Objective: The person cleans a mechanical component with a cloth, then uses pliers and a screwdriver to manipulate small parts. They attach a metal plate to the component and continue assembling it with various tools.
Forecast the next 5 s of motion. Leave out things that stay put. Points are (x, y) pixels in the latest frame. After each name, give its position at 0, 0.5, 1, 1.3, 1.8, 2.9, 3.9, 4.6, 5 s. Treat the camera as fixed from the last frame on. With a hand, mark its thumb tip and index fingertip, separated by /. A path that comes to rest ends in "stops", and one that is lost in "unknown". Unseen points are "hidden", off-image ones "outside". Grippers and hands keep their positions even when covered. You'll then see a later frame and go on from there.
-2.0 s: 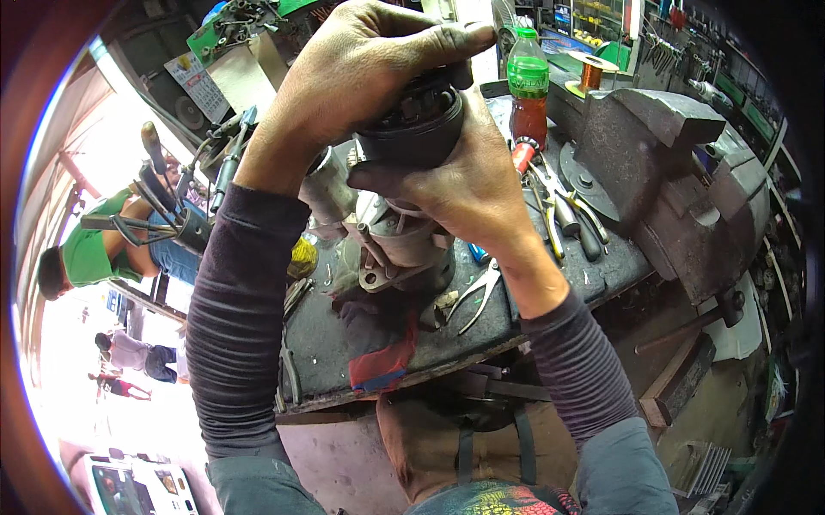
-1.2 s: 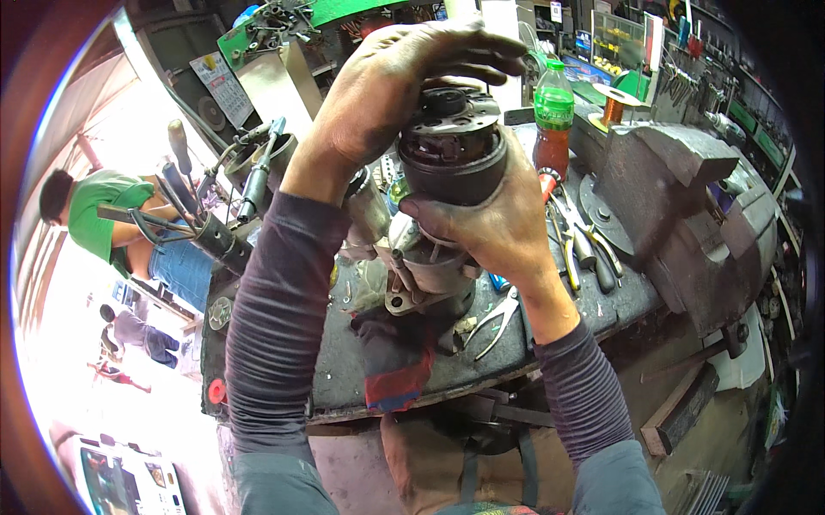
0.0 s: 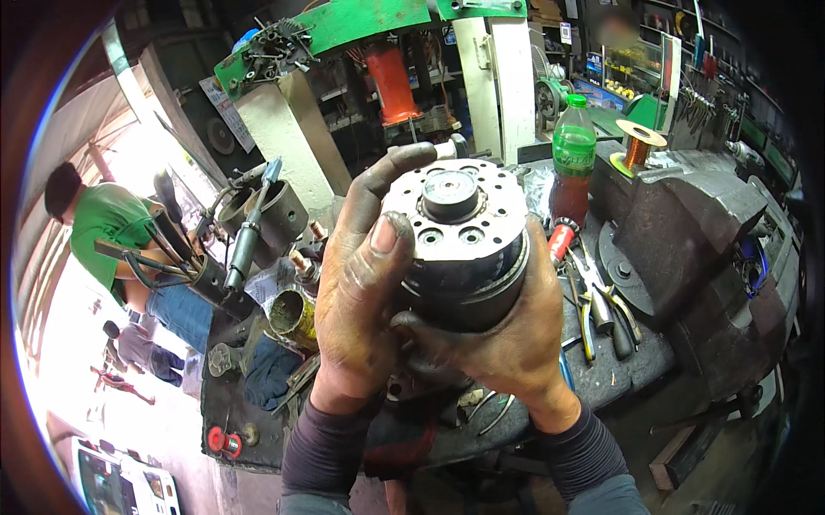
starter motor assembly: (449, 290) (439, 275) (427, 269) (436, 286) (435, 295) (424, 297) (422, 318) (406, 325) (425, 280)
yellow-handled long-nose pliers: (598, 295) (598, 295) (598, 295) (598, 295) (598, 295) (598, 295) (591, 297) (650, 281) (568, 247)
left hand: (389, 218)/(422, 154) (475, 337)/(418, 205) (511, 353)/(441, 229) (517, 406)/(458, 227) (506, 414)/(455, 228) (596, 330)/(382, 226) (545, 423)/(354, 295) (459, 427)/(376, 306) (507, 372)/(421, 287)
right hand: (399, 326)/(477, 202) (441, 402)/(480, 234) (501, 364)/(479, 231) (501, 403)/(472, 224) (501, 394)/(464, 220) (509, 414)/(434, 274) (586, 354)/(614, 304) (704, 332)/(679, 294) (626, 243)/(620, 215)

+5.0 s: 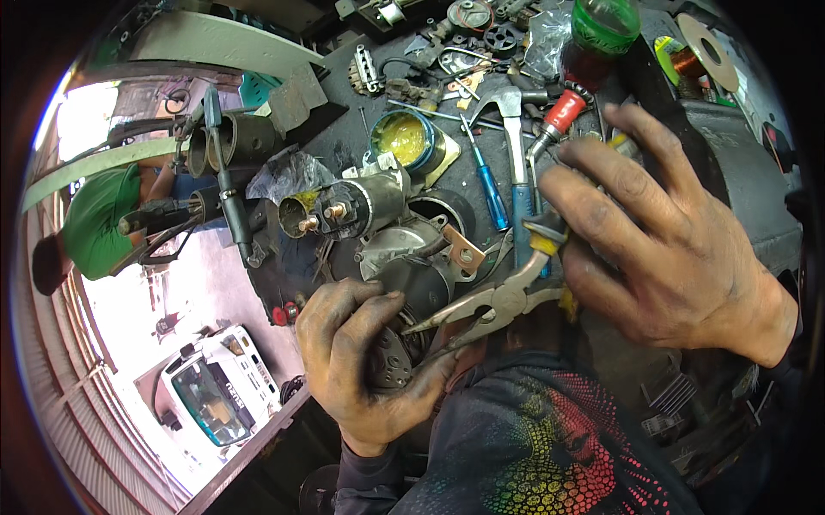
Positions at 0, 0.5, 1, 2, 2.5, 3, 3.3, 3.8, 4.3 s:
starter motor assembly: (397, 273) (401, 268) (399, 273) (383, 297) (380, 291) (387, 283) (383, 280) (374, 282) (385, 289)
yellow-handled long-nose pliers: (516, 294) (484, 274) (485, 275) (599, 205) (588, 191) stops
left hand: (458, 344)/(392, 307) (441, 331)/(379, 307) (437, 333)/(385, 313) (444, 383)/(360, 283) (419, 399)/(357, 279) (431, 422)/(327, 312) (429, 419)/(291, 327) (416, 420)/(285, 342) (436, 417)/(326, 284)
right hand: (592, 277)/(600, 251) (546, 243)/(562, 222) (532, 249)/(538, 226) (593, 248)/(611, 218) (438, 371)/(424, 263) (400, 378)/(378, 275) (400, 374)/(375, 288) (396, 376)/(371, 295) (423, 361)/(402, 263)

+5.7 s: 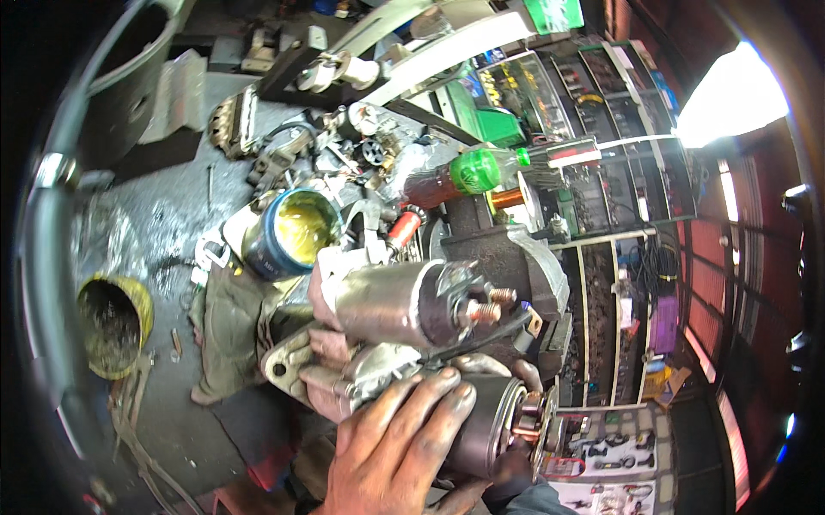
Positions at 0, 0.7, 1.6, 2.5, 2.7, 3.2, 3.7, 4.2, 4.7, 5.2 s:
starter motor assembly: (419, 373) (406, 394) (413, 385) (428, 394) (438, 391) (472, 397) (471, 401) (473, 402) (466, 398) (471, 391)
left hand: (483, 473)/(468, 397) (418, 496)/(341, 387) (325, 368)/(316, 346) (410, 375)/(395, 365) (408, 368)/(383, 345) (416, 336)/(390, 323) (433, 330)/(411, 335) (422, 321)/(406, 327) (416, 327)/(399, 342) (429, 331)/(419, 282)
right hand: (520, 409)/(496, 343) (416, 485)/(464, 372) (464, 460)/(443, 394) (442, 461)/(428, 377) (458, 437)/(443, 362) (452, 315)/(451, 284) (445, 288)/(434, 278) (437, 295)/(442, 280) (426, 294)/(407, 267) (466, 254)/(448, 231)

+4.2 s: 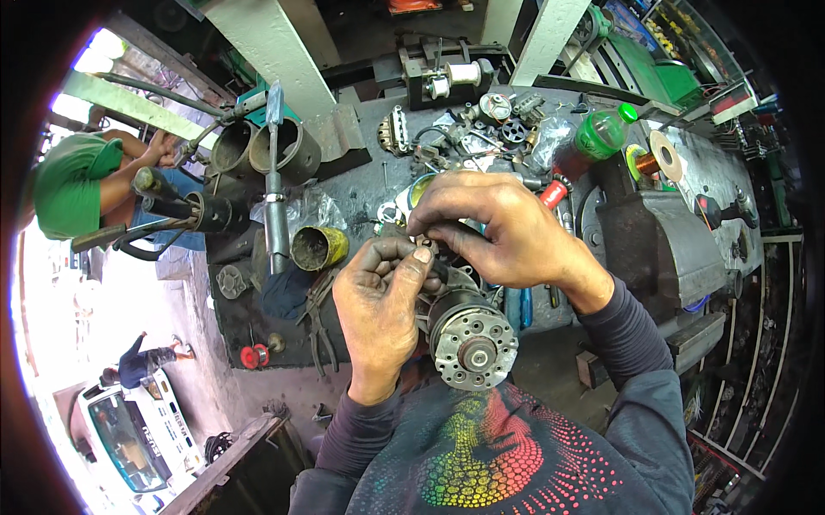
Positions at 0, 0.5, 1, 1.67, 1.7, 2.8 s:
left hand: (422, 249)/(421, 253) (421, 253)/(416, 260) (437, 258)/(426, 228) (442, 263)/(427, 231) (442, 265)/(424, 226) (474, 401)/(436, 306)
right hand: (438, 237)/(419, 226) (426, 234)/(418, 220) (485, 212)/(472, 197) (453, 373)/(486, 291) (456, 375)/(491, 287) (462, 398)/(489, 274)

